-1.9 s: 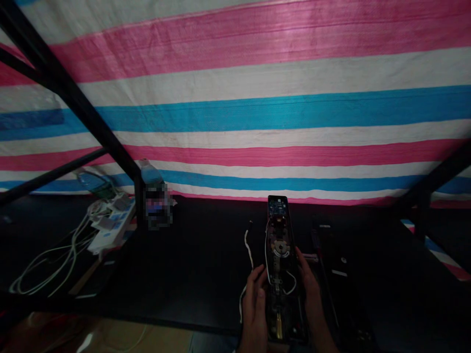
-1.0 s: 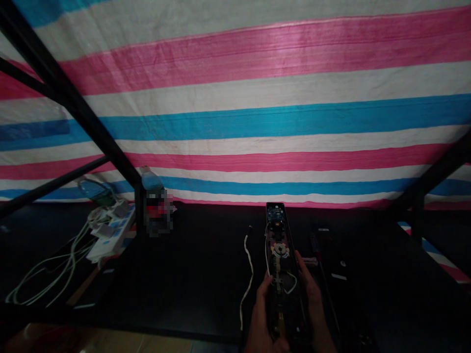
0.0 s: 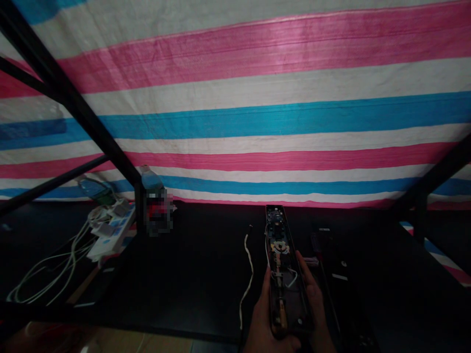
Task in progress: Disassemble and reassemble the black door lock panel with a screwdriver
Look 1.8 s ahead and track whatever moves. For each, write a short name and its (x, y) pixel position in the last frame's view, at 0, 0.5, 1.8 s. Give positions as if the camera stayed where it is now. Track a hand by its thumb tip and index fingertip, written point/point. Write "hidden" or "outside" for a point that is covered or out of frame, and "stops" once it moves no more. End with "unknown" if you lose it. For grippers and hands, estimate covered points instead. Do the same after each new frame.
left hand: (299, 346)/(271, 268) (285, 340)/(269, 272) (275, 303)/(266, 270)
right hand: (309, 283)/(299, 257) (304, 282)/(299, 259) (297, 273)/(296, 255)

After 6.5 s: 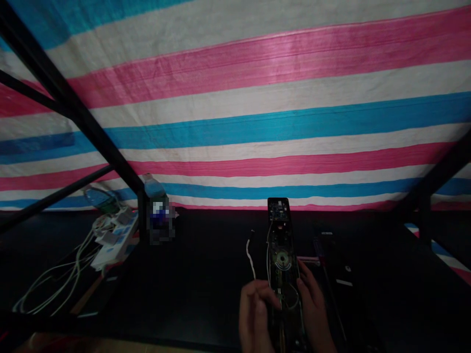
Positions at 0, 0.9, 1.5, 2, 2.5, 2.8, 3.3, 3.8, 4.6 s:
left hand: (258, 302)/(266, 293) (282, 303)/(269, 276) (279, 300)/(269, 276) stops

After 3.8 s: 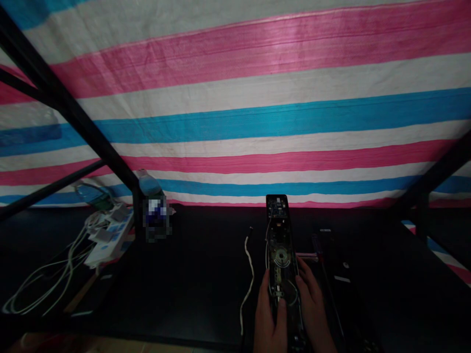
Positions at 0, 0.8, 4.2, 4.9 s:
black door lock panel with exposed mechanism: (283, 271) (283, 271) (284, 261) (285, 270)
left hand: (276, 298)/(267, 274) (275, 298)/(268, 274) (287, 285)/(296, 278) (279, 296)/(274, 271)

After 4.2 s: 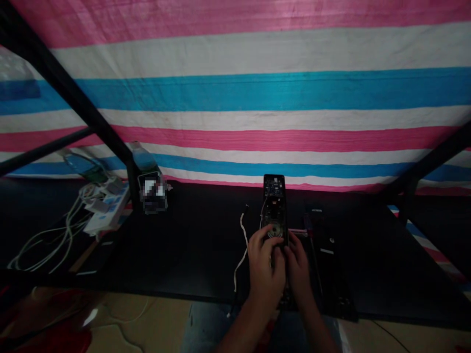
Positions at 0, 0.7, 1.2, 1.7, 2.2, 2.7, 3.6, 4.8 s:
black door lock panel with exposed mechanism: (276, 233) (276, 242) stops
left hand: (278, 252)/(286, 246) (268, 263)/(265, 243) (267, 262)/(261, 242) (266, 262)/(261, 244) (265, 260)/(261, 244) (266, 261)/(262, 244) (189, 217)/(189, 216) unknown

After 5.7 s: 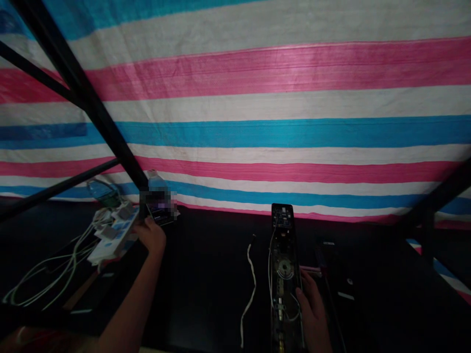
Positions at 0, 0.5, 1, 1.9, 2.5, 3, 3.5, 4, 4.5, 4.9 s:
left hand: (151, 220)/(147, 218) (282, 301)/(265, 272) (282, 308)/(270, 279) (281, 304)/(270, 278) (282, 304)/(269, 278) (283, 304)/(270, 277) (284, 304)/(270, 277) (285, 305)/(271, 277) (286, 307)/(271, 277) (287, 307)/(271, 277)
right hand: (299, 286)/(299, 272) (300, 288)/(301, 272) (269, 262)/(273, 259) (271, 239)/(272, 242) (274, 244)/(272, 243) (275, 246)/(273, 245) (278, 245)/(275, 246) (279, 250)/(276, 248) stops

